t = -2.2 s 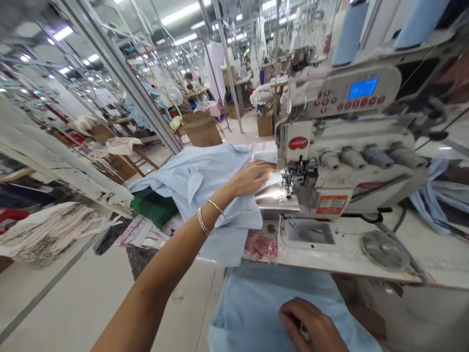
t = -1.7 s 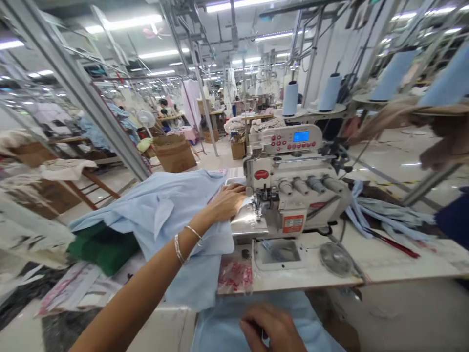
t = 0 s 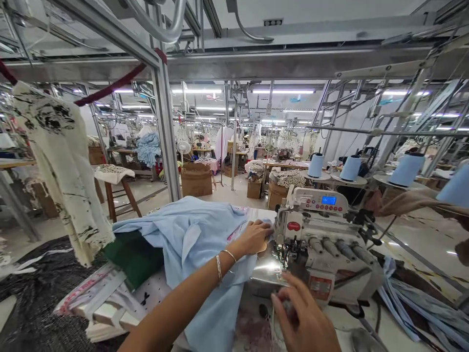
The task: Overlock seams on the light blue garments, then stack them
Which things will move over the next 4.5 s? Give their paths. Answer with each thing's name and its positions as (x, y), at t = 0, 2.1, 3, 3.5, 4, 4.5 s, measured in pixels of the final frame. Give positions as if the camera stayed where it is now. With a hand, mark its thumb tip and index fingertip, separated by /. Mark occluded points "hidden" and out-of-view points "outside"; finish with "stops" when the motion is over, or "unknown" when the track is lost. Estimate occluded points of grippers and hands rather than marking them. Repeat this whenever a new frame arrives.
light blue garment: (209, 259) (234, 258) stops
light blue fabric panel: hidden outside outside outside outside (243, 312)
left hand: (269, 239)/(275, 238) outside outside outside outside (270, 313)/(291, 275)

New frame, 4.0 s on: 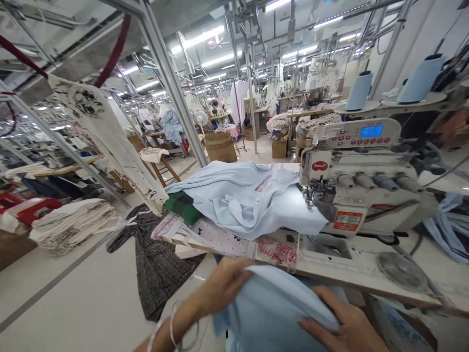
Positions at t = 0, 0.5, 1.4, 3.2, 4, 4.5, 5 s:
light blue garment: (260, 203) (260, 203) (260, 203) (251, 191) (251, 195) (249, 201) (250, 201)
light blue fabric panel: (275, 308) (263, 233) (257, 211) (254, 210) (252, 211) stops
left hand: (252, 274)/(253, 285) (290, 235)/(310, 207) (303, 211)/(311, 214) (313, 221)/(314, 210) (300, 225)/(312, 220) (301, 221)/(309, 220) (304, 217)/(311, 218)
right hand: (308, 318)/(306, 308) (295, 227)/(297, 237) (303, 227)/(299, 227) (308, 230)/(303, 235) (307, 232)/(305, 231) (312, 227)/(306, 231) (311, 223)/(306, 228)

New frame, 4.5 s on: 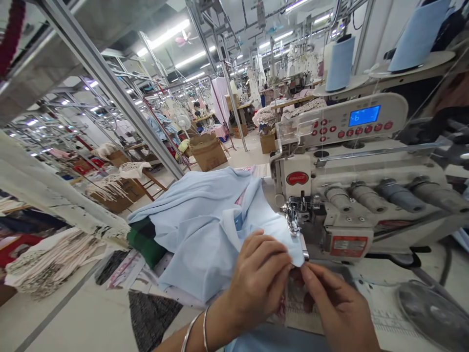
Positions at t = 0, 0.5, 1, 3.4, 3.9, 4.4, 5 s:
light blue garment: (224, 225) (224, 225) (226, 226) (209, 222) (202, 236) (205, 238) (204, 243)
red thread snips: hidden hidden hidden hidden outside (407, 250) (284, 214)
left hand: (284, 265)/(294, 263) (286, 261)/(296, 264) (292, 280)/(299, 274) (278, 200)/(300, 198) (270, 214)/(267, 216) (259, 223)/(263, 222) (253, 219)/(256, 218)

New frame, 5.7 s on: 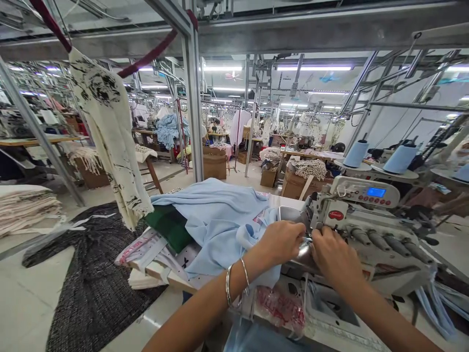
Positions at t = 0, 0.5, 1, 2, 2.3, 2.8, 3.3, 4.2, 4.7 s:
light blue garment: (231, 240) (247, 249) (259, 278) (234, 306) (218, 323) (215, 273) (213, 268) (211, 264) (200, 262)
left hand: (300, 238)/(300, 240) (327, 343)/outside (271, 247)/(275, 245) unknown

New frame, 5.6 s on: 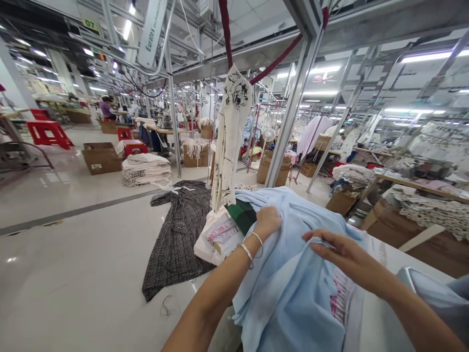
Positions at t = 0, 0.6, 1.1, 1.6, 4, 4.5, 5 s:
light blue garment: (297, 279) (294, 278) (293, 284) (292, 292) outside outside outside
left hand: (278, 216)/(279, 215) (291, 225)/(294, 227) (291, 232)/(294, 233) (270, 247)/(276, 251) outside outside outside
right hand: (311, 244)/(310, 248) (295, 224)/(297, 226) (296, 228)/(294, 226) (296, 217)/(295, 216) unknown

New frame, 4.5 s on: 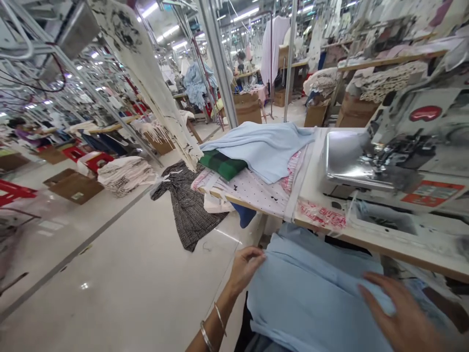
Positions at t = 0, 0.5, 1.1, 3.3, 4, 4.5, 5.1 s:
light blue garment: (311, 293) (320, 289) (319, 291) (287, 160) (366, 137) (315, 136) (362, 270)
right hand: (360, 288)/(357, 276) (274, 268)/(272, 270) (277, 267)/(274, 272) (391, 271)/(379, 268) outside/(450, 276) (452, 258)/(408, 253) (413, 275)/(439, 311)

